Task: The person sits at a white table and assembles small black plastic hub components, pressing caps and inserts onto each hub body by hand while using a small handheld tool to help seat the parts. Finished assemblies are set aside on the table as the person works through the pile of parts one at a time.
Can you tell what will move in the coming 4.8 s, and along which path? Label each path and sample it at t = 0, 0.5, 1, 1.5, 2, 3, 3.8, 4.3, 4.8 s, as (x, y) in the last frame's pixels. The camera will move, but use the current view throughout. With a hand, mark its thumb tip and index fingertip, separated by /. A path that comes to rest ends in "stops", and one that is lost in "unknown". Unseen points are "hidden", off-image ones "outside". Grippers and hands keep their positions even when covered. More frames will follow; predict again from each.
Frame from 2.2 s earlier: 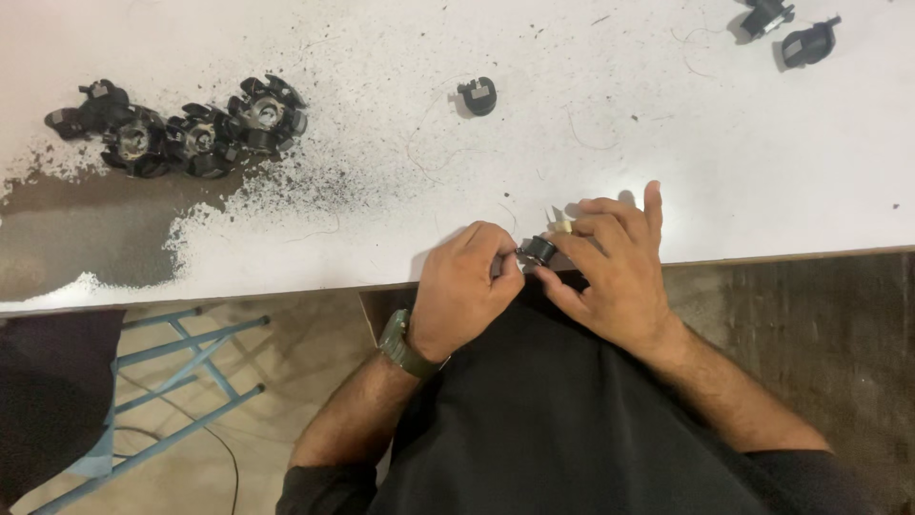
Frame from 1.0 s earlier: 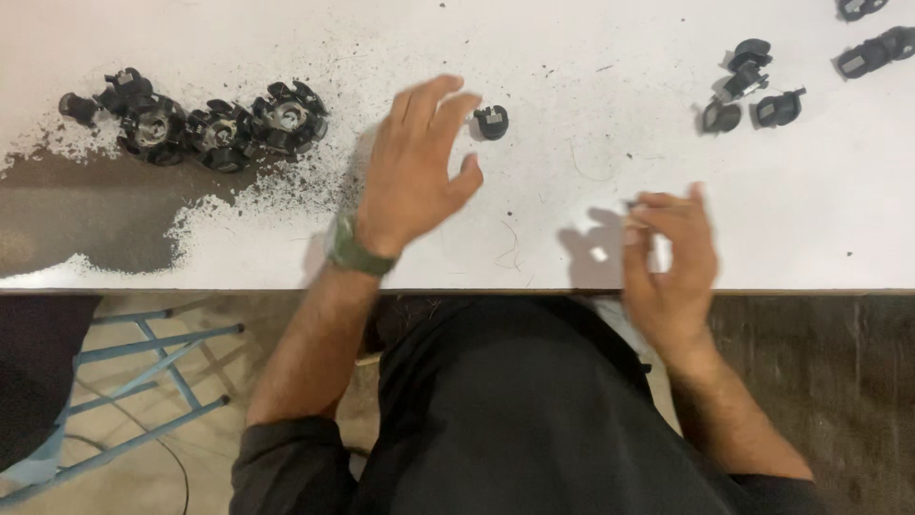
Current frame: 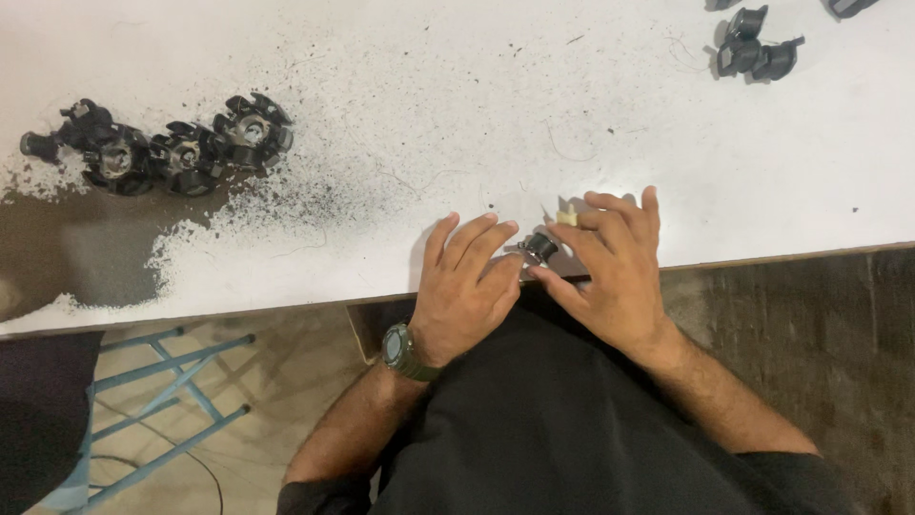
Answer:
small knife with cream handle: (566, 216) (559, 284) (559, 287) (555, 288) (547, 298) (546, 228) (549, 239) (557, 303) (671, 196)
small black plastic bobbin: (539, 246) (536, 247) (530, 249) (531, 252) (517, 258) (522, 256) (531, 266) (532, 273) (591, 189)
left hand: (516, 271)/(517, 259) (517, 262)/(517, 252) (516, 269)/(519, 258) (521, 274)/(520, 272) (500, 275)/(500, 275) (494, 270)/(492, 257) (502, 275)/(498, 268) (518, 286)/(508, 285) (520, 263)/(514, 257)
right hand: (542, 272)/(553, 233) (551, 280)/(554, 268) (545, 280)/(549, 269) (537, 279)/(544, 271) (537, 288)/(541, 287) (526, 274)/(534, 243) (532, 286)/(540, 252) (546, 298)/(551, 289) (647, 211)/(666, 190)

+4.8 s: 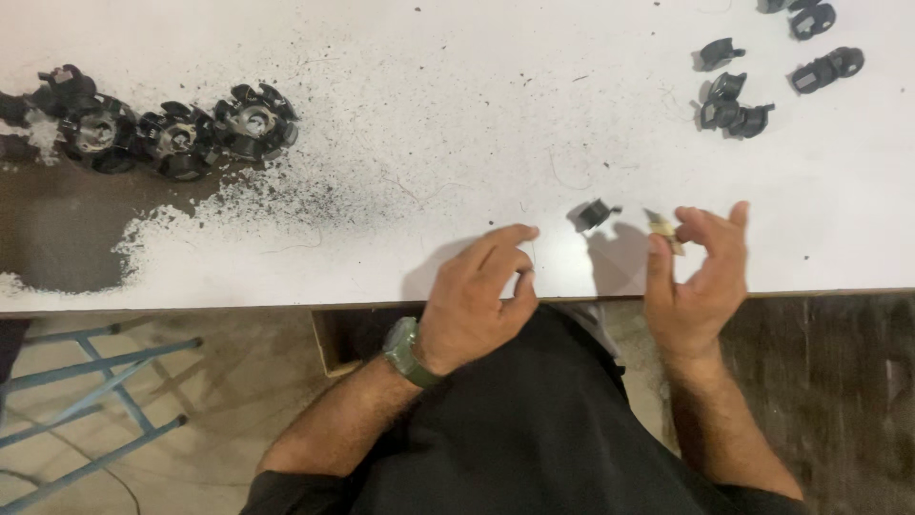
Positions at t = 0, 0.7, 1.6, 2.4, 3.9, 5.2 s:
small knife with cream handle: (663, 229) (629, 31) (583, 236) (551, 258) (544, 270) (547, 263)
black spoked hub with metal centre: (256, 122) (256, 122) (446, 230) (505, 250) (510, 254) (513, 267)
left hand: (524, 277)/(520, 270) (378, 281)/(374, 279) (461, 274)/(436, 159) (514, 258)/(510, 230) (507, 259)/(502, 250) (503, 250)/(504, 234)
right hand: (640, 240)/(660, 222) (622, 24)/(636, 16) (583, 246)/(585, 244) (543, 263)/(558, 246) (534, 268)/(540, 254) (536, 264)/(547, 252)

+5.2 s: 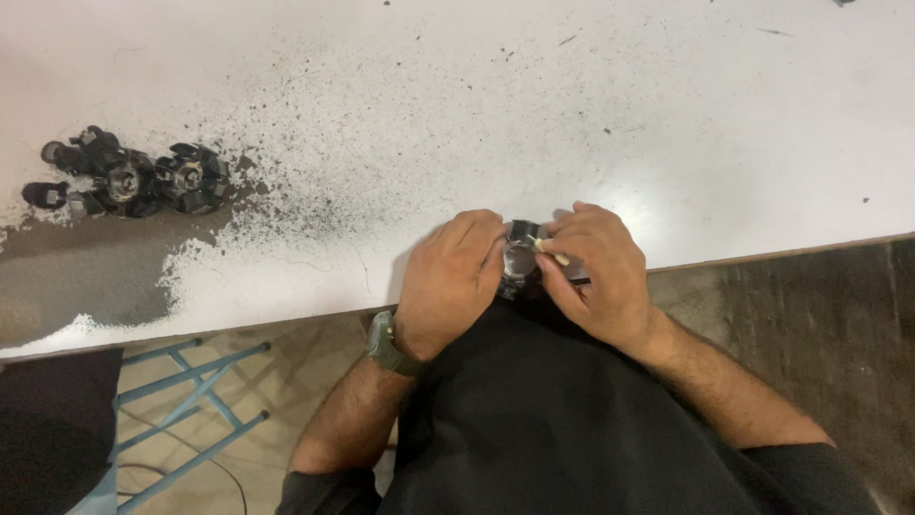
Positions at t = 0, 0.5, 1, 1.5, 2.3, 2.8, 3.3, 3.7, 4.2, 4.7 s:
small knife with cream handle: (550, 253) (544, 262) (530, 251) (637, 185) (593, 223) (554, 249) (544, 263) (540, 263) stops
black spoked hub with metal centre: (520, 259) (520, 260) (529, 252) (706, 72) stops
black spoked hub with metal centre: (192, 177) (192, 177) (192, 177) (195, 171) (514, 255) (507, 252) (500, 259) (498, 259) (504, 257) (505, 250)
left hand: (503, 244)/(501, 227) (502, 262)/(498, 243) (508, 266)/(505, 248) (235, 189)/(137, 172) (496, 297)/(516, 200) (524, 270)/(511, 241) (500, 263)/(494, 245) (501, 265)/(496, 248) (511, 269)/(503, 252) (505, 256)/(494, 251)
right hand: (540, 254)/(547, 242) (530, 261)/(537, 252) (535, 257)/(533, 254) (641, 194)/(657, 187) (595, 231)/(608, 217) (551, 253)/(555, 239) (536, 268)/(541, 252) (535, 266)/(534, 253) (529, 261)/(527, 248) (531, 260)/(535, 248)

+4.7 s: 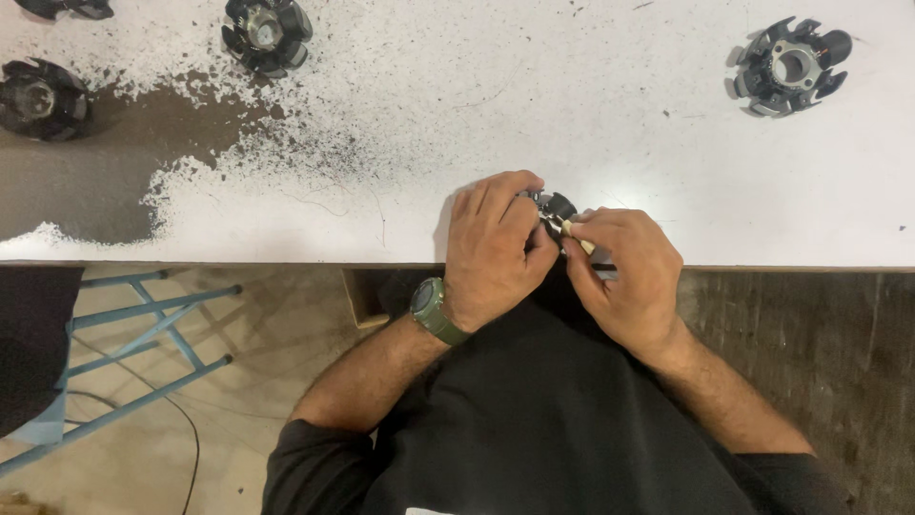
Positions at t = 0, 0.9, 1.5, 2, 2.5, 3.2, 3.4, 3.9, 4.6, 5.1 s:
small knife with cream handle: (576, 236) (582, 228) (575, 225) (568, 233) (567, 233) (561, 224) (661, 170) (649, 190) (597, 215) (595, 230)
black spoked hub with metal centre: (540, 223) (538, 234) (539, 236) (544, 238) (545, 236) (553, 231) (635, 169) (712, 121) stops
black spoked hub with metal centre: (266, 33) (266, 33) (266, 33) (266, 33) (266, 33) (266, 33) (266, 33) (403, 126) (550, 220) (549, 221)
left hand: (538, 229)/(529, 223) (523, 220)/(527, 194) (529, 220)/(529, 200) (530, 223)/(524, 210) (527, 227)/(522, 211) (530, 240)/(531, 221) (473, 200)/(460, 172) (430, 171)/(390, 69) (550, 204)/(533, 203) (553, 226)/(552, 202)
right hand: (567, 238)/(578, 225) (569, 227)/(585, 216) (563, 230)/(578, 217) (557, 237)/(570, 230) (556, 235)/(566, 229) (562, 231)/(569, 227) (651, 170)/(665, 168) (648, 194)/(665, 189) (585, 213)/(599, 203) (587, 234)/(604, 218)

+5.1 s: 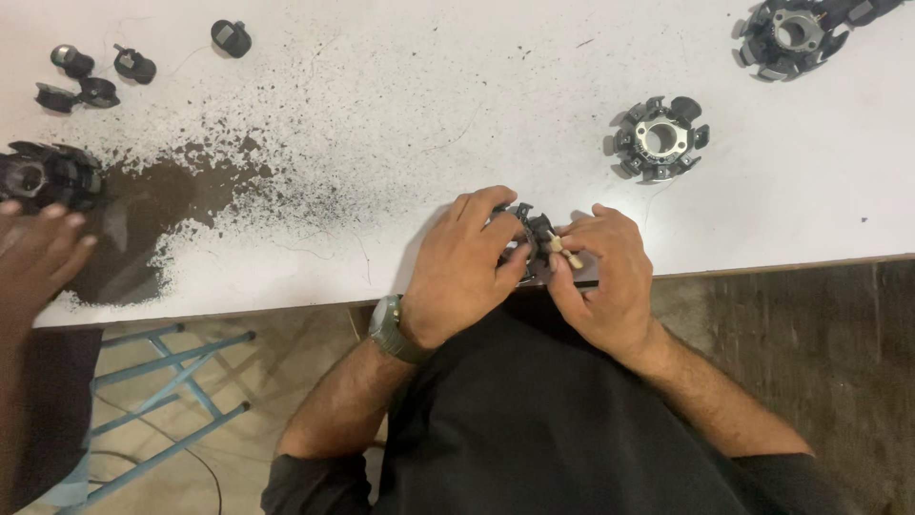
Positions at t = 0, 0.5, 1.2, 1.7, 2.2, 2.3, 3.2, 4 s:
small knife with cream handle: (562, 250) (554, 259) (554, 254) (566, 255) (562, 239) (561, 239) (548, 256) (675, 133)
black spoked hub with metal centre: (518, 246) (516, 250) (521, 245) (520, 253) (521, 255) (521, 256) (528, 262) (645, 156)
left hand: (523, 250)/(518, 228) (519, 254)/(514, 238) (521, 251)/(515, 243) (514, 245)/(504, 223) (505, 246)/(504, 235) (510, 255)/(514, 242) (507, 256)/(507, 239) (353, 200)/(340, 192)
right hand: (556, 254)/(566, 238) (544, 259)/(549, 245) (548, 259)/(556, 245) (558, 253)/(565, 244) (554, 241)/(564, 228) (552, 239)/(561, 226) (544, 259)/(551, 253) (675, 153)/(686, 148)

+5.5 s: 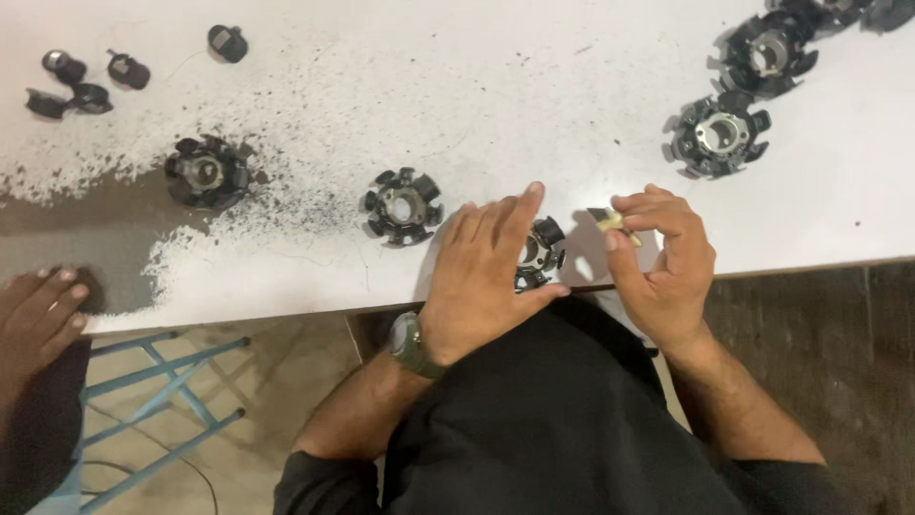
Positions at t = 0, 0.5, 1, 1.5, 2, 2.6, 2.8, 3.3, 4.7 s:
small knife with cream handle: (615, 223) (574, 244) (566, 258) (565, 265) (560, 258) (562, 258) (563, 257) (572, 255) (566, 267)
left hand: (563, 299)/(533, 184) (509, 235)/(499, 217) (527, 256)/(520, 239) (525, 255)/(523, 239) (536, 255)/(528, 245) (527, 252)/(520, 243) (527, 253)/(519, 243) (523, 250)/(512, 230) (519, 247)/(515, 235)
right hand: (613, 232)/(632, 219) (566, 247)/(575, 235) (557, 262)/(565, 244) (555, 266)/(562, 253) (553, 259)/(553, 242) (556, 257)/(556, 245) (555, 258)/(560, 244) (564, 253)/(569, 238) (551, 266)/(562, 254)

